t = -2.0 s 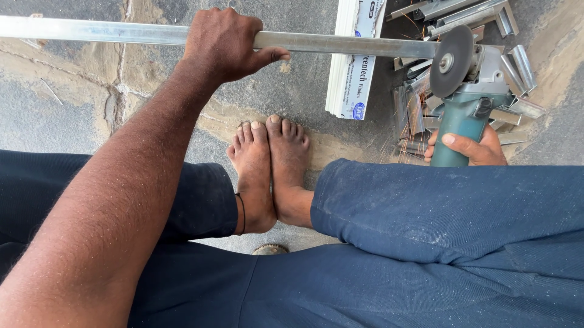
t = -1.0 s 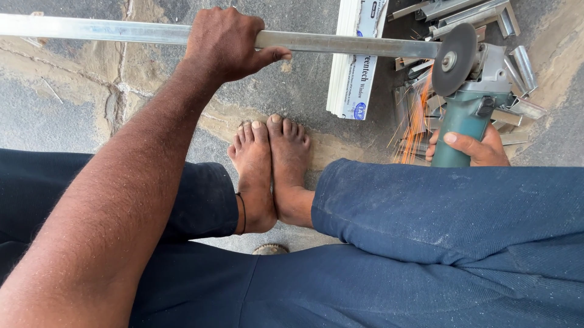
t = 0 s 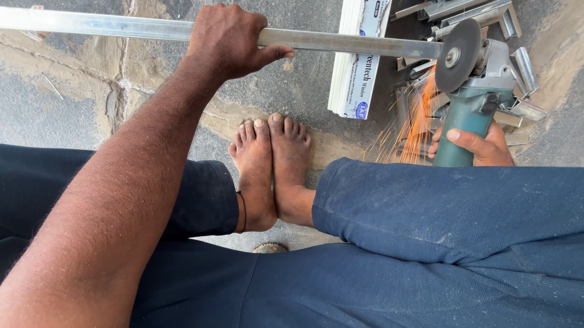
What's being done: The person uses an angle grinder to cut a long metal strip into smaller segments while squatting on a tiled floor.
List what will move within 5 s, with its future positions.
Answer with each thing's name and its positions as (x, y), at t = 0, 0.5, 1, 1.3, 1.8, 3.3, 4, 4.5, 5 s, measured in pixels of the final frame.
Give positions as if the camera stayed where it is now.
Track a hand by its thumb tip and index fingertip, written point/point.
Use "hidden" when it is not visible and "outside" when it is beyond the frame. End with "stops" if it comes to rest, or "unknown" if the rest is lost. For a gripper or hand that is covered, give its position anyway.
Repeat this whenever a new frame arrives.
right hand: (454, 135)/(450, 118) (454, 136)/(450, 120) (453, 136)/(450, 117) (452, 134)/(451, 113) (453, 133)/(452, 112) (454, 130)/(454, 106) stops

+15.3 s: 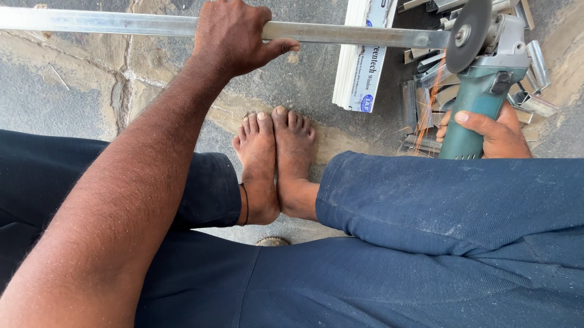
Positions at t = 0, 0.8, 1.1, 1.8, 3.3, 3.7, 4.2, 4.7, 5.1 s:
teal angle grinder: (483, 73) (484, 73) (483, 74) (481, 78) (478, 79) (478, 79) (477, 80) stops
right hand: (461, 118)/(463, 94) (462, 118)/(464, 96) (461, 118)/(463, 96) (461, 122)/(465, 95) (457, 122)/(465, 97) (456, 123)/(464, 94) (456, 124)/(462, 99) (454, 124)/(456, 100) (453, 120)/(453, 103)

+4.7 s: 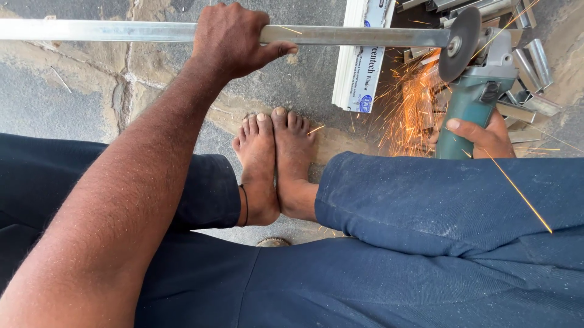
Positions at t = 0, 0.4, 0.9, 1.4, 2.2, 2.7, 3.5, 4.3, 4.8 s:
teal angle grinder: (474, 82) (472, 82) (507, 86) (513, 109) (495, 98) (487, 84) (480, 81) stops
long silver metal strip: (225, 33) (224, 36) (225, 26) (318, 35) (287, 24) (268, 24) stops
left hand: (292, 49)/(255, 36) (293, 50)/(253, 40) (301, 45)/(259, 36) (353, 56)/(333, 15) (246, 38)/(213, 34) (224, 40)/(186, 30) (227, 41)/(192, 28) (229, 40)/(193, 27) (232, 38)/(196, 23)
right hand: (453, 125)/(455, 101) (452, 122)/(451, 104) (481, 136)/(466, 125) (483, 145)/(473, 126) (472, 149)/(465, 126) (470, 128)/(463, 107) (464, 123)/(456, 108) (463, 120)/(460, 101) (460, 125)/(460, 103)

